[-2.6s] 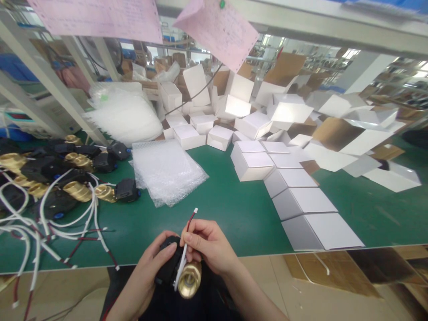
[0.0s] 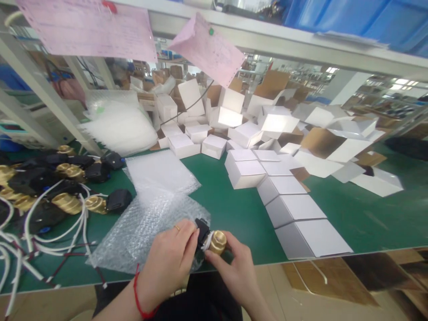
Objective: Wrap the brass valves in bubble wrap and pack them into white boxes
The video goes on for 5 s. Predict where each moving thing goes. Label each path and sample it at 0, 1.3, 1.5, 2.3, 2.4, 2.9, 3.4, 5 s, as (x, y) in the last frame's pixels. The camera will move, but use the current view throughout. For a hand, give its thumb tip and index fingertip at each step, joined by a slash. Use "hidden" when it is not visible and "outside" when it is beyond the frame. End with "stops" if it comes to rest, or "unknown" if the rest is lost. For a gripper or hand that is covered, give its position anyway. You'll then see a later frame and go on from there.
brass valve with black actuator: (209, 238) (197, 221) (195, 219) (193, 222) (193, 223) (190, 219) (192, 219) hidden
bubble wrap bag: (147, 232) (204, 249) (208, 250) (206, 243) (206, 243) (206, 231) (197, 228) hidden
left hand: (193, 231)/(194, 241) (181, 253)/(191, 248) (185, 254)/(194, 264) (192, 264)/(203, 274) (192, 265)/(201, 276) (200, 242)/(211, 236) (177, 230)/(181, 234) (186, 147)/(178, 136)

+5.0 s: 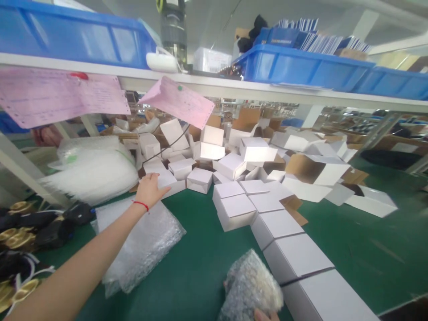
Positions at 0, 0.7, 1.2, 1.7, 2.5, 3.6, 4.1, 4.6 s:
brass valve with black actuator: hidden hidden (255, 307) outside outside hidden hidden hidden
bubble wrap bag: hidden hidden (255, 307) outside outside hidden hidden hidden
white cardboard box: (163, 179) (165, 185) (145, 303) outside outside outside outside outside
white cardboard box: (181, 168) (176, 161) (177, 240) stops
white cardboard box: (199, 180) (207, 169) (200, 193) stops
left hand: (170, 188)/(161, 177) (169, 179)/(165, 182) outside outside outside outside outside outside

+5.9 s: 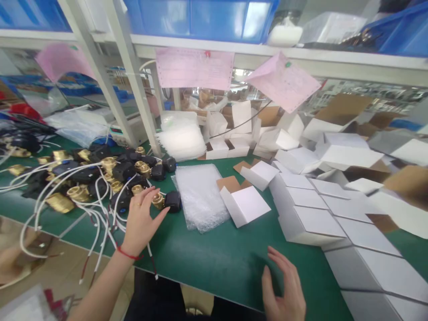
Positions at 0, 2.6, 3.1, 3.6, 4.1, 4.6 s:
brass valve with black actuator: hidden (110, 149) (166, 219) (224, 258) (261, 264) (253, 277)
left hand: (169, 207)/(164, 193) (101, 143)/(101, 148) (146, 176)/(128, 193) (209, 225)/(210, 247) (222, 276)/(226, 256) (238, 283)/(243, 257)

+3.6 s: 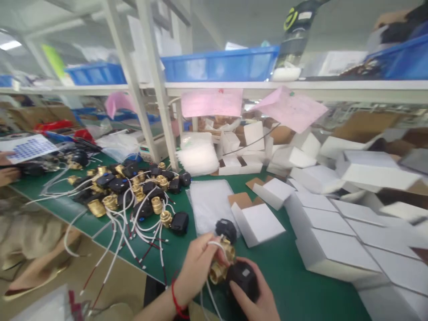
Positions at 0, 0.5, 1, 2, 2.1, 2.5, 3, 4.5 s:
brass valve with black actuator: (234, 275) (274, 288) (266, 303) (255, 297) (253, 290) (255, 293) (271, 291) (240, 293)
brass valve with black actuator: (225, 235) (235, 239) stops
left hand: (220, 237)/(220, 260) (232, 293)/(237, 272) (249, 308)/(255, 278) (245, 310)/(249, 272) (249, 309)/(245, 269) (259, 299)/(248, 276) (264, 298)/(256, 280) (232, 258)/(241, 267)
right hand: (235, 279)/(239, 263) (265, 293)/(271, 270) (259, 320)/(270, 282) (253, 319)/(262, 280) (252, 313)/(261, 278) (262, 310)/(257, 286) (280, 307)/(262, 300) (261, 315)/(253, 304)

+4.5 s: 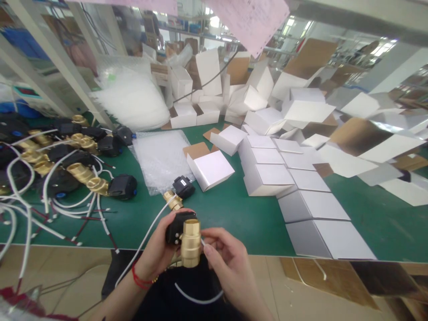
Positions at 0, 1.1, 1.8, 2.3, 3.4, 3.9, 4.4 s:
brass valve with black actuator: (185, 236) (191, 241) (187, 249) (181, 221) (186, 234) (189, 235) (191, 235)
left hand: (177, 210)/(189, 213) (194, 239)/(192, 223) (178, 222)/(185, 221) (170, 210)/(175, 209) (185, 225)/(178, 218) (188, 226)/(183, 220) (189, 224)/(186, 221)
right hand: (203, 246)/(197, 240) (222, 224)/(224, 240) (205, 226)/(205, 236) (200, 248)/(191, 248) (198, 232)/(200, 244) (197, 234)/(201, 251) (202, 234)/(202, 249)

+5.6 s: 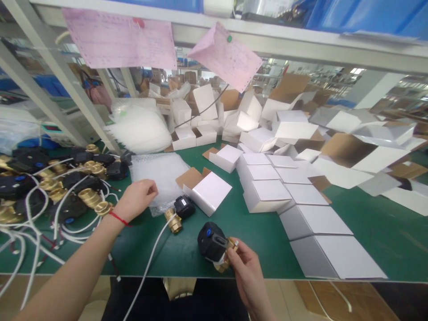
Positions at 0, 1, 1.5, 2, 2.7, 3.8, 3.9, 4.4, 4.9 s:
brass valve with black actuator: (217, 246) (232, 260) (222, 260) (212, 247) (211, 240) (212, 242) (211, 245) (211, 247) (232, 245)
bubble wrap bag: (160, 181) (175, 248) (185, 260) (226, 277) (233, 270) (226, 248) (226, 250) (230, 242) (233, 245)
left hand: (154, 191)/(154, 195) (205, 251)/(203, 256) (248, 312)/outside outside (201, 283)/(214, 293) (211, 257)/(214, 240) (215, 265)/(219, 237) (219, 250)/(211, 254) (231, 235)/(227, 243)
right hand: (227, 249)/(223, 242) (240, 268)/(240, 260) (228, 260)/(227, 262) (217, 253)/(219, 240) (218, 242)/(218, 239) (229, 252)/(232, 267) (227, 255)/(231, 270) (263, 258)/(258, 247) (226, 264)/(223, 233)

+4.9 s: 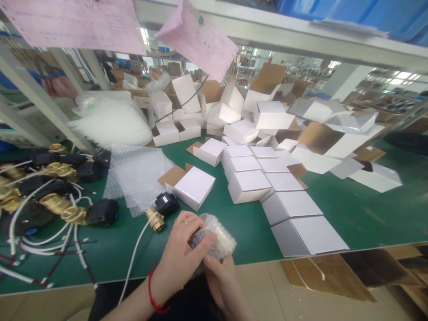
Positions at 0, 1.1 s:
white cardboard box: (192, 186) (205, 231)
brass valve with black actuator: (213, 238) (249, 276)
bubble wrap bag: (213, 238) (249, 276)
left hand: (209, 229)/(207, 237) (196, 266)/(200, 273)
right hand: (206, 258)/(206, 227) (244, 265)/(254, 242)

